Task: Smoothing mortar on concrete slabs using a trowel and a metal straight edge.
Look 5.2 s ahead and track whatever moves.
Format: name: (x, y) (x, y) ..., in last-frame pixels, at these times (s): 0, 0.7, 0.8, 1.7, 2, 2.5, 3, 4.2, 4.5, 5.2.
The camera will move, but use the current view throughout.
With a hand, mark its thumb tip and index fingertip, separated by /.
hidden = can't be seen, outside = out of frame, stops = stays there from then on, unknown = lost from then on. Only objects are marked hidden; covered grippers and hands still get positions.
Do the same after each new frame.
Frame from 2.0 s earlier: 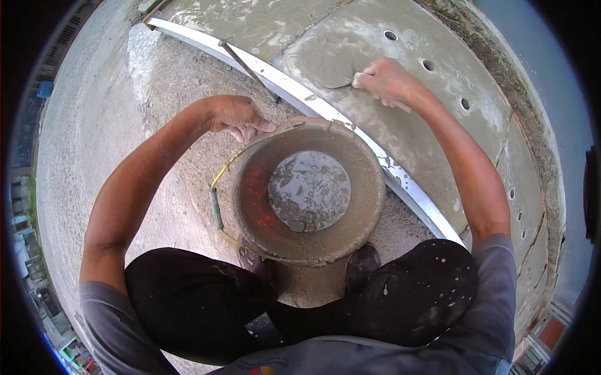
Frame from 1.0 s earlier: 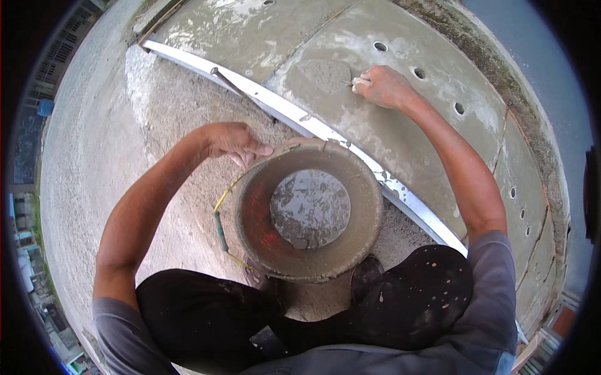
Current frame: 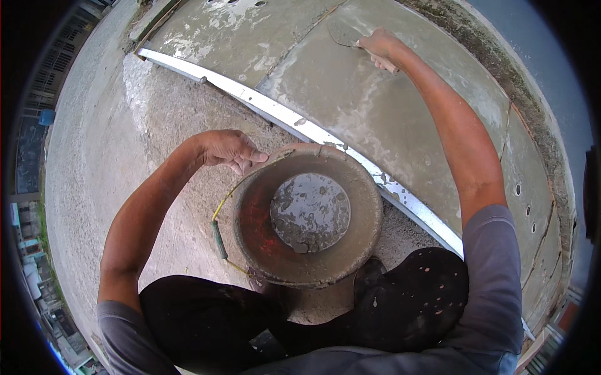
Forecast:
pointed masonry trowel: (348, 38) (362, 100) (360, 101) (382, 73) (368, 104) (321, 96) (404, 99) (448, 177) (476, 161) (493, 121)
left hand: (265, 158)/(258, 165) (265, 154)/(258, 160) (265, 154)/(258, 159) (261, 155)/(253, 159) (258, 152)/(250, 159) (261, 155)/(254, 160) (244, 134)/(237, 141) (234, 141)/(226, 145) (234, 139)/(227, 143) (230, 145)/(222, 148)
right hand: (358, 43)/(371, 54) (399, 112)/(403, 120) (393, 112)/(396, 119) (402, 87)/(411, 99) (399, 111)/(410, 119) (355, 95)/(368, 100) (429, 111)/(433, 121) (472, 197)/(470, 196) (480, 189)/(478, 193) (502, 135)/(502, 145)

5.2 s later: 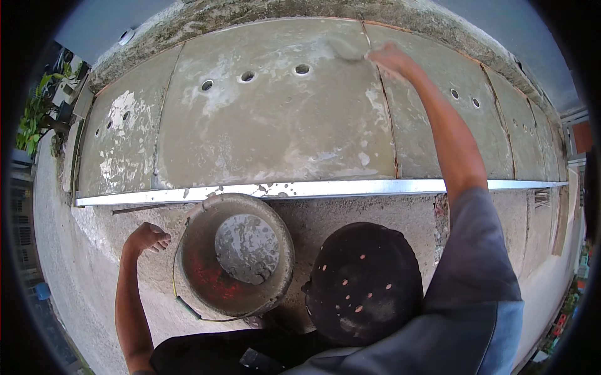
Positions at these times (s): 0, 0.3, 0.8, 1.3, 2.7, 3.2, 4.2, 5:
pointed masonry trowel: (349, 52) (349, 72) (313, 151) (354, 121) (218, 125) (188, 161) (129, 152) (151, 118)
mortar-coated red bucket with yellow handle: (237, 254) (237, 254) (237, 254) (237, 254) (237, 254) (237, 254) (199, 251) (194, 253)
left hand: (169, 236)/(166, 241) (164, 237)/(161, 242) (164, 234)/(162, 240) (162, 229)/(160, 235) (173, 229)/(172, 233) (156, 269)/(160, 268) (141, 269)/(148, 274) (133, 268)/(147, 272)
right hand: (366, 55)/(377, 63) (366, 74)/(377, 80) (348, 158)/(352, 159) (373, 140)/(380, 153) (247, 130)/(257, 125) (199, 162)/(215, 159) (136, 157)/(144, 152) (152, 134)/(160, 140)

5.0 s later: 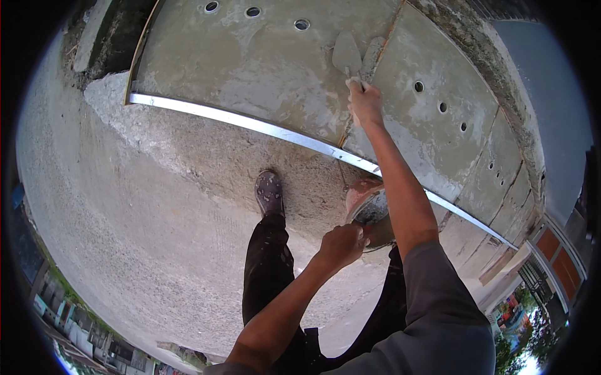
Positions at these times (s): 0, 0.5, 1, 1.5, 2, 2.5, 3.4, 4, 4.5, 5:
pointed masonry trowel: (347, 58) (339, 58) (331, 81) (310, 77) (230, 82) (195, 78) (239, 74) (286, 67) (316, 87) (328, 96)
mortar-coated red bucket with yellow handle: (372, 215) (389, 210) (380, 215) (369, 214) (366, 212) (361, 210) (362, 215) (362, 216) (376, 215) (382, 218)
left hand: (368, 241)/(359, 236) (364, 242)/(354, 238) (366, 245)/(356, 243) (371, 246)/(362, 244) (370, 244)/(361, 238) (368, 242)/(361, 238) (363, 249)/(357, 242) (361, 249)/(352, 246) (357, 258)/(346, 253) (359, 260)/(348, 257)
right hand: (348, 82)/(349, 90) (327, 74)/(326, 84) (334, 107)/(339, 114) (316, 103)/(322, 106) (253, 93)/(260, 86) (215, 84)/(218, 79) (262, 88)/(267, 82) (300, 91)/(304, 84) (333, 113)/(336, 109) (338, 121)/(343, 120)

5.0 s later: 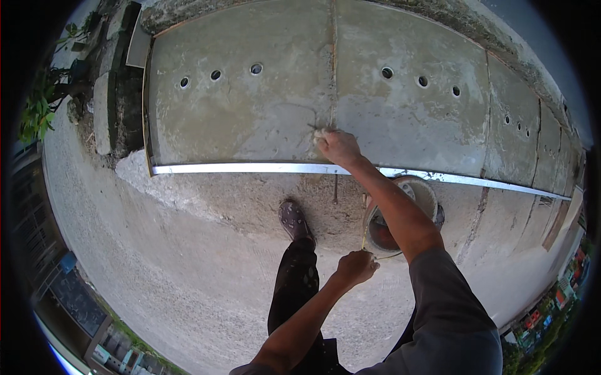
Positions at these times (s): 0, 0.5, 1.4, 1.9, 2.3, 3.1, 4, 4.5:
pointed masonry trowel: (300, 121) (392, 129) (484, 229) (482, 277) (467, 317) (450, 348) (507, 314) (546, 268)
mortar-coated red bucket with yellow handle: (399, 216) (398, 216) (369, 207) (359, 204) (409, 216) (434, 282) (506, 254) (540, 232)
left hand: (378, 265)/(368, 263) (374, 262)/(364, 260) (356, 253)/(347, 245) (355, 240)/(339, 234) (377, 227)/(381, 235) (427, 284)/(427, 299) (506, 258)/(505, 267) (541, 236)/(540, 244)
right hand: (317, 139)/(324, 136) (400, 168)/(405, 157) (486, 245)/(485, 246) (482, 291)/(482, 296) (461, 328)/(460, 332) (442, 354)/(440, 358) (502, 320)/(501, 323) (542, 277)/(541, 281)

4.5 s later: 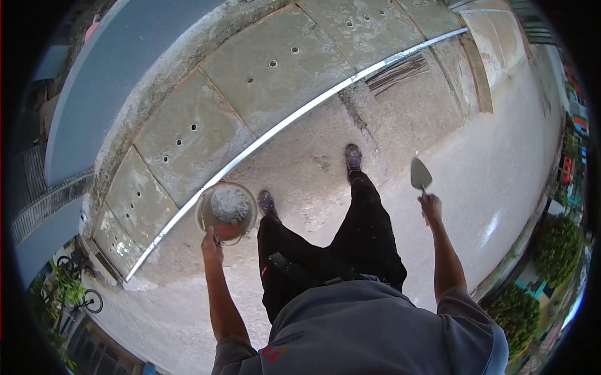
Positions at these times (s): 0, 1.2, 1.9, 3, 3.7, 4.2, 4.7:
pointed masonry trowel: (421, 177) (304, 134) (295, 141) (301, 154) (300, 150) (299, 157) (286, 163)
mortar-coated red bucket with yellow handle: (226, 211) (299, 153) (293, 160) (299, 151) (300, 153) (296, 152) (279, 163)
left hand: (209, 225)/(211, 233) (268, 168)/(268, 173) (268, 173)/(269, 179) (278, 159)/(276, 163) (280, 156)/(277, 161) (272, 158)/(269, 163) (255, 177)/(254, 183)
right hand: (420, 195)/(424, 202) (322, 131)/(319, 128) (311, 133)/(309, 132) (311, 144)/(308, 143) (308, 138)/(306, 135) (309, 147)/(311, 144) (297, 152)/(298, 149)

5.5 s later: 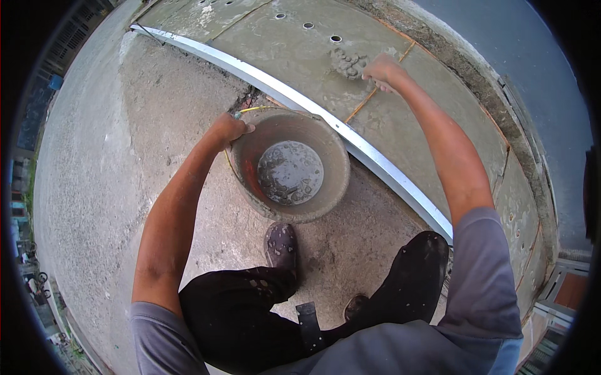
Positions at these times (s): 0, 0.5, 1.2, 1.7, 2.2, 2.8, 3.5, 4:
pointed masonry trowel: (351, 66) (349, 64) (293, 179) (290, 177) (312, 124) (368, 51) (286, 132) (293, 182)
mortar-coated red bucket with yellow handle: (290, 166) (290, 166) (288, 167) (287, 165) (278, 161) (280, 160) (283, 159) (285, 164)
left hand: (254, 127)/(239, 133) (255, 127)/(242, 136) (254, 128)/(237, 131) (253, 125)/(238, 127) (240, 124)/(230, 129) (241, 125)/(229, 128) (247, 122)/(238, 124) (247, 126)/(239, 128)
right hand: (366, 74)/(370, 75) (376, 86)/(382, 85) (320, 182)/(324, 177) (317, 185)/(324, 187) (347, 134)/(349, 135) (382, 48)/(386, 49) (310, 144)/(311, 138) (314, 181)/(321, 183)

